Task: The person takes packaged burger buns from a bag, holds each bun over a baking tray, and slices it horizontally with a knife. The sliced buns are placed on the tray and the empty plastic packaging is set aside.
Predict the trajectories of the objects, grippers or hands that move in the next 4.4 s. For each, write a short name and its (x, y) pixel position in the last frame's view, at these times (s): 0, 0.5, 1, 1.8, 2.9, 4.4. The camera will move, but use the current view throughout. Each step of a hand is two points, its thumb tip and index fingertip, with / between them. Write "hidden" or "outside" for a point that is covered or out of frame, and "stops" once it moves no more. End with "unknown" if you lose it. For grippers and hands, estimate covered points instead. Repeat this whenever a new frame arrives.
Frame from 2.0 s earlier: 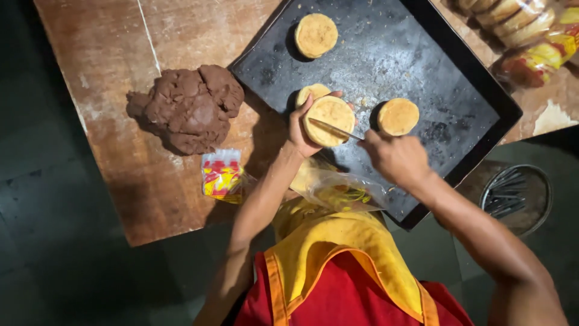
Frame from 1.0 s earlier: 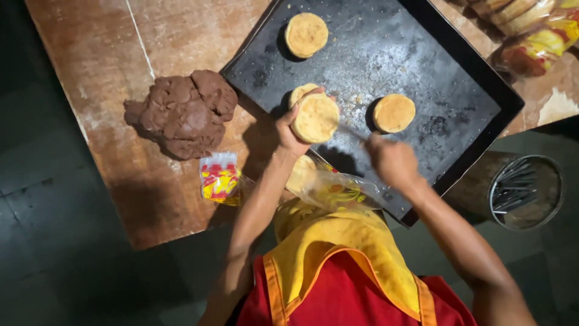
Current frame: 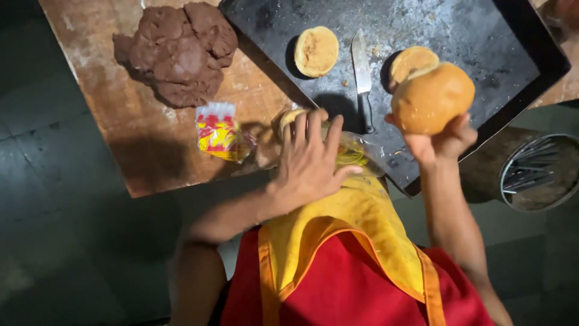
round golden burger bun: (433, 99) (397, 131) (361, 146) (331, 123) hidden (255, 129)
clear plastic bun bag with red and yellow print: (339, 152) (329, 144) (319, 146) (293, 142) (259, 136) (271, 132)
left hand: (362, 165)/(339, 114) (319, 129)/(319, 113) (322, 121)/(315, 108) (281, 127)/(276, 126) (293, 122)/(291, 122) (239, 110)/(268, 105)
right hand: (459, 120)/(431, 69) (388, 158)/(417, 118) (353, 160)/(379, 132) (316, 141)/(325, 114) (294, 148)/(286, 139) (285, 150)/(274, 129)

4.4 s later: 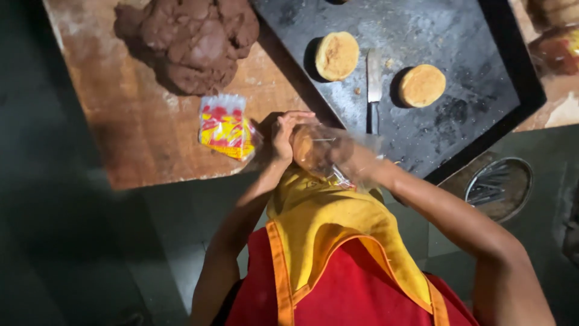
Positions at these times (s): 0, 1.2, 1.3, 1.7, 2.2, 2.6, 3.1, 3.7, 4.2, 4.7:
kitchen knife with black handle: (374, 93) (374, 93) (374, 93) (378, 96) (413, 97) (401, 102) (408, 98) (429, 59) (404, 55) (394, 65)
round golden burger bun: (313, 149) (381, 145) stops
round golden burger bun: (422, 85) (380, 22) (372, 21) (360, 43) (362, 49) (358, 51) (363, 53) (368, 58) (360, 70) (348, 72)
clear plastic bun bag with red and yellow print: (333, 156) (458, 162) stops
left hand: (276, 117)/(304, 113) (386, 13)/(404, 16) outside/(410, 9) (350, 10)/(394, 6) (373, 54)/outside (368, 54)/(383, 1) (372, 62)/(389, 0) (373, 61)/(387, 19) (361, 66)/(400, 35) (343, 52)/(367, 35)
right hand: (326, 165)/(315, 141) (409, 66)/(431, 42) (425, 71)/(425, 66) (388, 116)/(394, 110) (403, 122)/(410, 123) (402, 123)/(409, 128) (404, 127)/(407, 129) (404, 85)/(410, 77) (402, 84)/(413, 87) (395, 89)/(405, 98)

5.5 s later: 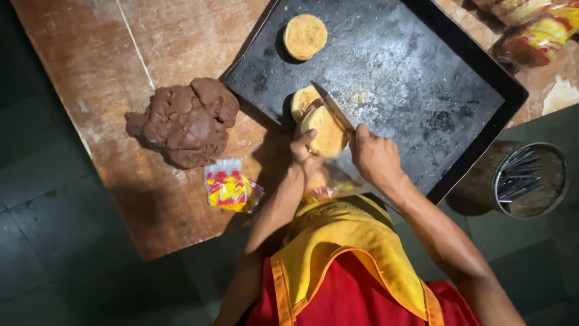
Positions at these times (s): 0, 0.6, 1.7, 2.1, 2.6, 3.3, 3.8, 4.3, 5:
kitchen knife with black handle: (342, 118) (346, 136) (349, 150) (354, 138) (350, 131) (373, 135) (387, 129) (339, 125) (343, 100)
round golden burger bun: (324, 130) (325, 129) (325, 131) (324, 131) (313, 119) (314, 122) (312, 130) (313, 124) (314, 116)
left hand: (312, 133)/(321, 102) (304, 131)/(319, 97) (311, 133)/(322, 101) (311, 134)/(323, 101) (279, 110)/(311, 92) (293, 115)/(314, 95) (286, 116)/(321, 98) (288, 114)/(311, 92) (292, 109)/(315, 87)
right hand: (345, 142)/(356, 145) (354, 147)/(364, 148) (363, 154)/(373, 158) (361, 159)/(370, 160) (362, 152)/(372, 153) (387, 157)/(394, 154) (399, 143)/(412, 146) (350, 135)/(361, 140) (354, 116)/(365, 117)

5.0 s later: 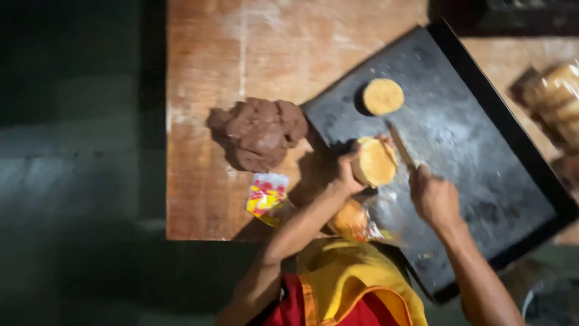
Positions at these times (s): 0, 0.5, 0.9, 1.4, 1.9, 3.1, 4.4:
kitchen knife with black handle: (406, 157) (406, 148) (423, 143) (415, 176) (429, 185) (421, 177) (440, 198)
round golden burger bun: (375, 161) (380, 160) (385, 150) (391, 127) (401, 145) (387, 166) (393, 170)
clear plastic bun bag with red and yellow print: (365, 219) (365, 219) (365, 219) (365, 219) (365, 219) (365, 219) (376, 214)
left hand: (359, 149)/(384, 137) (364, 146)/(390, 137) (360, 135)/(390, 128) (357, 141)/(389, 120) (369, 157)/(398, 116) (368, 138)/(389, 147) (383, 151)/(387, 150)
right hand: (413, 174)/(422, 178) (413, 164)/(418, 165) (429, 163)/(435, 166) (424, 195)/(434, 196) (431, 201)/(442, 208) (420, 185)/(426, 176) (419, 180)/(420, 178)

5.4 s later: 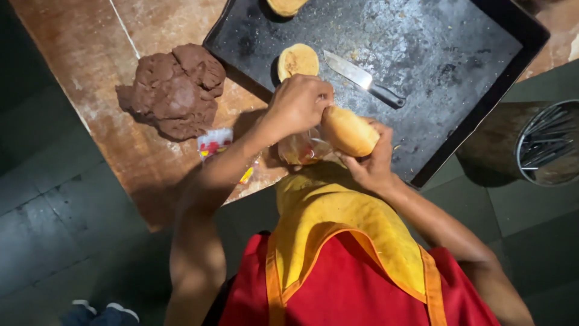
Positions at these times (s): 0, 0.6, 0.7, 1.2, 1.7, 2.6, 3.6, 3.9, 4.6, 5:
kitchen knife with black handle: (364, 80) (364, 80) (364, 80) (364, 80) (364, 80) (364, 80) (343, 91) (317, 108) (357, 74) (348, 89)
round golden burger bun: (350, 131) (325, 128) (321, 128) (302, 126) (317, 145) (314, 168) (313, 173) stops
round golden burger bun: (298, 63) (298, 63) (298, 63) (298, 63) (298, 63) (298, 63) (316, 80) (308, 86) (312, 93) (313, 96)
clear plastic bun bag with red and yellow print: (305, 147) (309, 133) (305, 134) (306, 121) (326, 121) (323, 176) (320, 181) stops
left hand: (323, 103)/(325, 102) (333, 145)/(327, 145) (336, 148)/(328, 148) (291, 59)/(304, 59) (284, 114)/(348, 109) (291, 89)/(289, 90) (274, 76)/(311, 57) (277, 96)/(302, 54) (287, 98)/(302, 63) (290, 104)/(308, 63)
right hand: (338, 151)/(362, 127) (321, 155)/(312, 143) (321, 159)/(311, 138) (341, 106)/(337, 104) (349, 15)/(346, 34) (340, 209)/(342, 200) (352, 118)/(358, 119) (331, 124)/(346, 123) (367, 102)/(382, 105) (359, 113)/(375, 114)

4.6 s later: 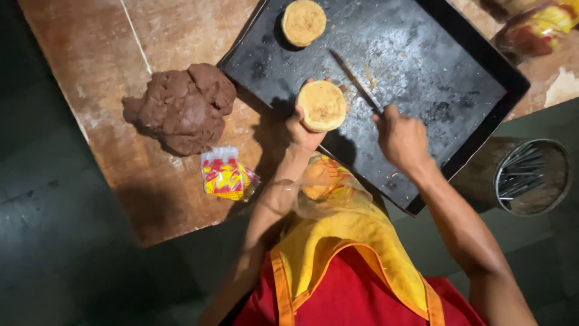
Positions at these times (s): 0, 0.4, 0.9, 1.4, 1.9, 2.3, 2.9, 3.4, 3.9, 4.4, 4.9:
kitchen knife with black handle: (364, 92) (356, 105) (342, 117) (344, 114) (350, 105) (344, 109) (342, 128) (339, 134) (340, 142) (338, 142) (373, 144)
round golden burger bun: (321, 106) (321, 109) (326, 112) (329, 115) (327, 118) (328, 122) (332, 127) (331, 128) (331, 127) (331, 129) (326, 116)
left hand: (298, 109)/(313, 77) (300, 115)/(318, 78) (306, 119)/(326, 80) (305, 121)/(333, 87) (301, 115)/(331, 94) (297, 112)/(336, 96) (302, 106)/(343, 104) (309, 101)/(351, 111) (312, 101)/(352, 113) (312, 101)/(351, 110) (301, 105)/(341, 95)
right hand: (370, 119)/(384, 123) (363, 128)/(378, 131) (353, 136)/(368, 139) (357, 130)/(372, 132) (363, 124)/(379, 127) (358, 129)/(374, 129) (360, 139)/(376, 136) (359, 145)/(375, 141) (359, 145)/(376, 142) (361, 146)/(378, 143) (398, 172)/(394, 153)

